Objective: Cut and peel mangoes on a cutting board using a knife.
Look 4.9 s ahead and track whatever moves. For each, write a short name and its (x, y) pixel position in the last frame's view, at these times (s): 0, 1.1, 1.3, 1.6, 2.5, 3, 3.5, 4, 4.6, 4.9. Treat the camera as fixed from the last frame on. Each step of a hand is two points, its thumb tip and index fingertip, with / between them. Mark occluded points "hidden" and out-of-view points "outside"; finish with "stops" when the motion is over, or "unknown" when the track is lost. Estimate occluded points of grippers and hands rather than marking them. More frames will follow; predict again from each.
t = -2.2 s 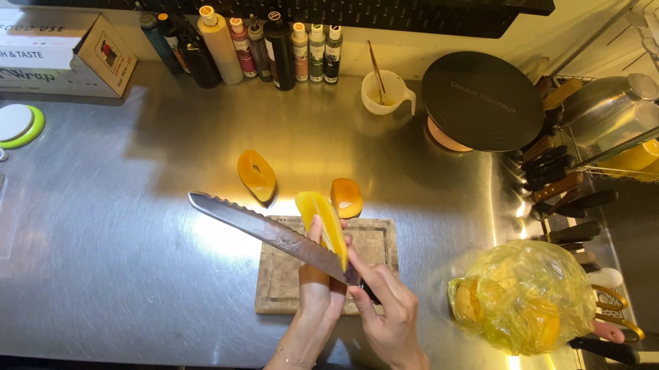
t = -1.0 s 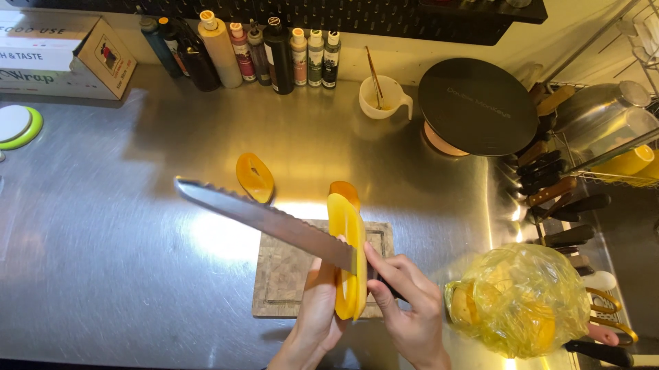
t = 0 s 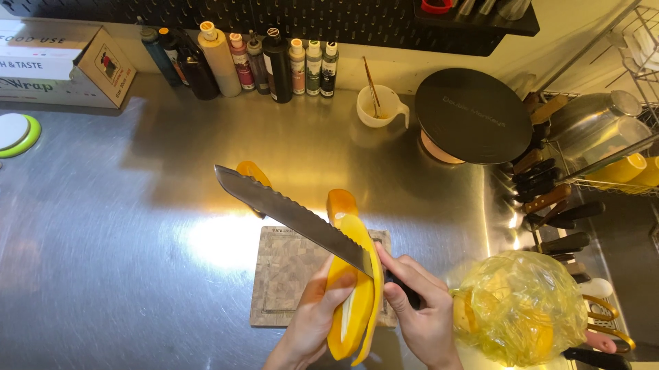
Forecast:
serrated knife with black handle: (323, 234) (323, 238) (336, 229) (323, 261) (306, 263) (313, 259) (303, 245) (299, 249) (285, 264) (277, 256)
large yellow mango half: (352, 293) (341, 313) (347, 269) (349, 233) (333, 250) (335, 249) (343, 255) (343, 266) (335, 265) (339, 269)
left hand: (350, 283)/(359, 248) (342, 312)/(365, 279) (335, 274)/(355, 252) (333, 210)/(363, 216) (323, 222)/(351, 230) (325, 228)/(352, 231) (331, 238)/(358, 238) (338, 251)/(354, 243) (313, 217)/(337, 197) (313, 221)/(343, 204)
right hand: (380, 284)/(382, 246) (388, 284)/(373, 254) (392, 278)/(391, 247) (370, 282)/(372, 264) (371, 305)/(368, 268) (372, 304)/(368, 266) (371, 290)/(370, 253) (374, 293)/(366, 254) (352, 288)/(353, 244) (357, 288)/(356, 249)

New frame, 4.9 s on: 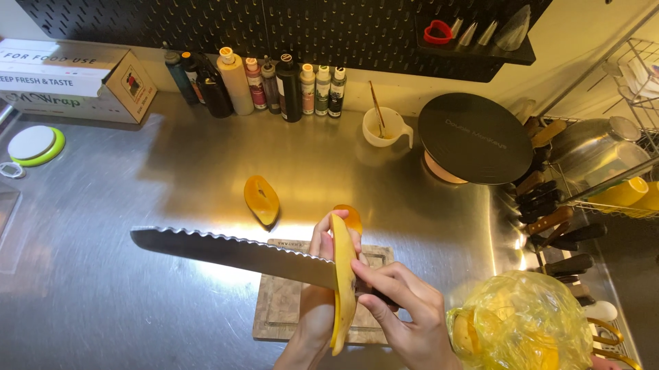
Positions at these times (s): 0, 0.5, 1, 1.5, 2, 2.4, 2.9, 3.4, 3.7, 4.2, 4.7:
serrated knife with black handle: (283, 264) (291, 251) (314, 228) (351, 230) (378, 222) (290, 280) (293, 278) (297, 275) (297, 270) (294, 264) (293, 253)
large yellow mango half: (342, 280) (348, 293) (353, 300) (331, 302) (302, 262) (315, 252) (319, 251) (320, 256) (325, 260) (331, 268) (333, 274)
left hand: (319, 232)/(348, 217) (340, 253)/(357, 232) (356, 261)/(376, 242) (338, 268)/(356, 268) (287, 231)/(306, 226) (293, 221)/(306, 219) (296, 222)/(310, 210) (297, 229)/(313, 211) (301, 228)/(320, 208) (308, 234)/(326, 210) (306, 241)/(329, 213)
right hand: (359, 298)/(359, 260) (365, 290)/(366, 243) (383, 278)/(376, 243) (383, 276)/(383, 255) (394, 278)/(400, 254) (332, 312)/(328, 278) (338, 310)/(334, 281) (344, 304)/(343, 269) (348, 304)/(343, 270) (354, 300)/(349, 264) (355, 291)/(350, 252)

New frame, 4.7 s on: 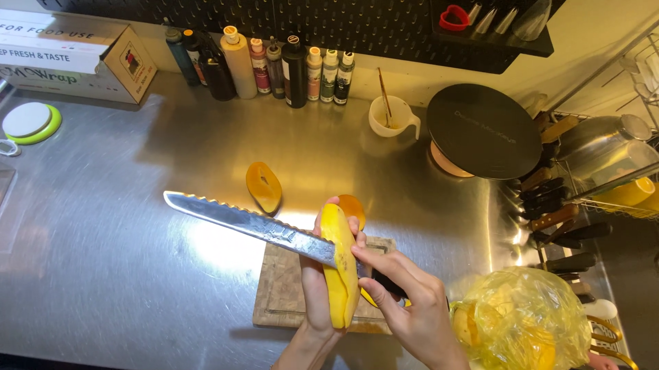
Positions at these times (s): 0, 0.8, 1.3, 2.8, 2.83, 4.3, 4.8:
serrated knife with black handle: (299, 243) (309, 219) (316, 224) (286, 282) (286, 279) (303, 261) (310, 251)
large yellow mango half: (339, 265) (345, 272) (349, 260) (299, 229) (300, 229) (323, 236) (333, 242)
left hand: (313, 231)/(336, 203) (321, 241)/(353, 207) (329, 249)/(363, 257) (277, 205)/(300, 196) (278, 205)/(300, 194) (295, 208)/(319, 187) (306, 210)/(332, 188)
right hand: (361, 283)/(358, 244) (367, 267)/(365, 225) (373, 264)/(378, 215) (334, 302)/(336, 262) (333, 300)/(334, 261) (350, 284)/(349, 252) (360, 275)/(359, 238)

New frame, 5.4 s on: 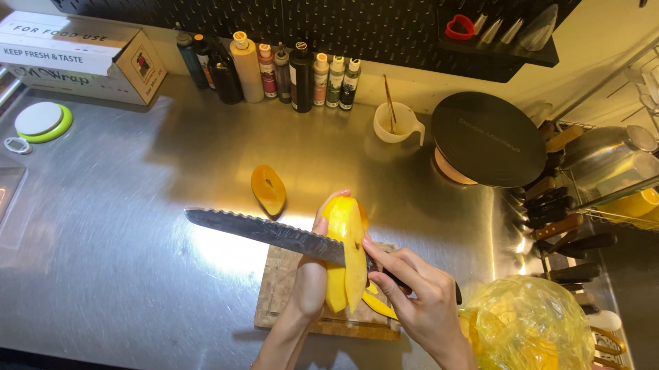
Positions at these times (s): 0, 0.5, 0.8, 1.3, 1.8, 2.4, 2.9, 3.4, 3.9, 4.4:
serrated knife with black handle: (317, 246) (320, 234) (323, 225) (337, 211) (388, 197) (295, 273) (293, 262) (295, 250) (306, 237) (321, 227)
large yellow mango half: (344, 252) (346, 256) (350, 266) (356, 284) (324, 263) (314, 241) (317, 239) (320, 240) (328, 243) (336, 252)
left hand: (319, 218)/(347, 197) (325, 226)/(352, 201) (328, 230)/(364, 206) (338, 240)/(375, 218) (315, 233)/(348, 220) (292, 214)/(315, 197) (299, 216)/(318, 190) (302, 217)/(323, 188) (308, 218)/(329, 192) (317, 221)/(349, 201)
right hand: (370, 276)/(368, 238) (374, 267)/(373, 231) (377, 262)/(378, 221) (388, 254)/(387, 222) (412, 255)/(415, 230) (348, 297)/(352, 261) (336, 291)/(335, 256) (344, 279)/(341, 241) (356, 268)/(353, 235) (367, 260)/(368, 225)

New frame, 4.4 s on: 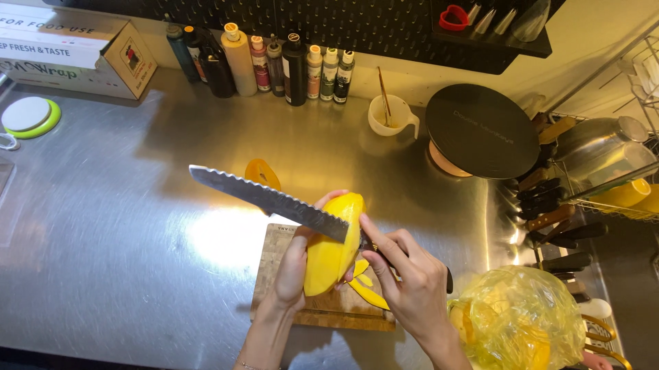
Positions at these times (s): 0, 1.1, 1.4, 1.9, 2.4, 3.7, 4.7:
serrated knife with black handle: (317, 220) (351, 246) (332, 264) (335, 267) (332, 278) (399, 277) outside
large yellow mango half: (333, 245) (293, 260) (290, 262) (288, 262) (297, 271) (322, 280) (322, 280)
bunch of mango peel strips: (366, 285) (366, 285) (366, 285) (366, 285) (366, 285) (390, 261) (389, 300)
left hand: (313, 214)/(344, 194) (294, 277)/(282, 247) (293, 283)/(278, 249) (282, 281)/(266, 265) (290, 287)/(295, 248) (391, 276)/(371, 267) (372, 265)/(367, 254)
right hand: (363, 252)/(364, 217) (359, 280)/(354, 280) (349, 298)/(352, 294) (341, 306)/(346, 310) (344, 318)/(349, 319) (386, 292)/(382, 293) outside

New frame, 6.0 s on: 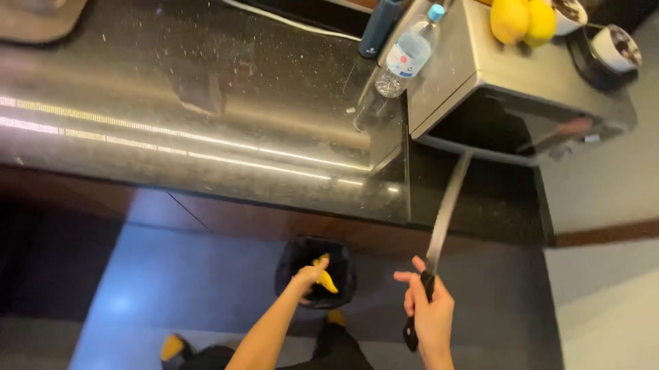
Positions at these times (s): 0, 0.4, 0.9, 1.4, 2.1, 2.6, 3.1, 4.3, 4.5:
serrated knife with black handle: (437, 245) (420, 246) (323, 244) (156, 276) outside outside outside outside outside
bunch of mango peel strips: (324, 275) (271, 298) (182, 335) outside outside hidden hidden hidden hidden
left hand: (327, 259)/(321, 273) (266, 276)/(266, 277) outside outside outside outside outside outside outside
right hand: (417, 277)/(419, 260) (411, 278)/(407, 263) (328, 280)/(319, 264) (177, 312)/(169, 296) outside outside outside outside outside

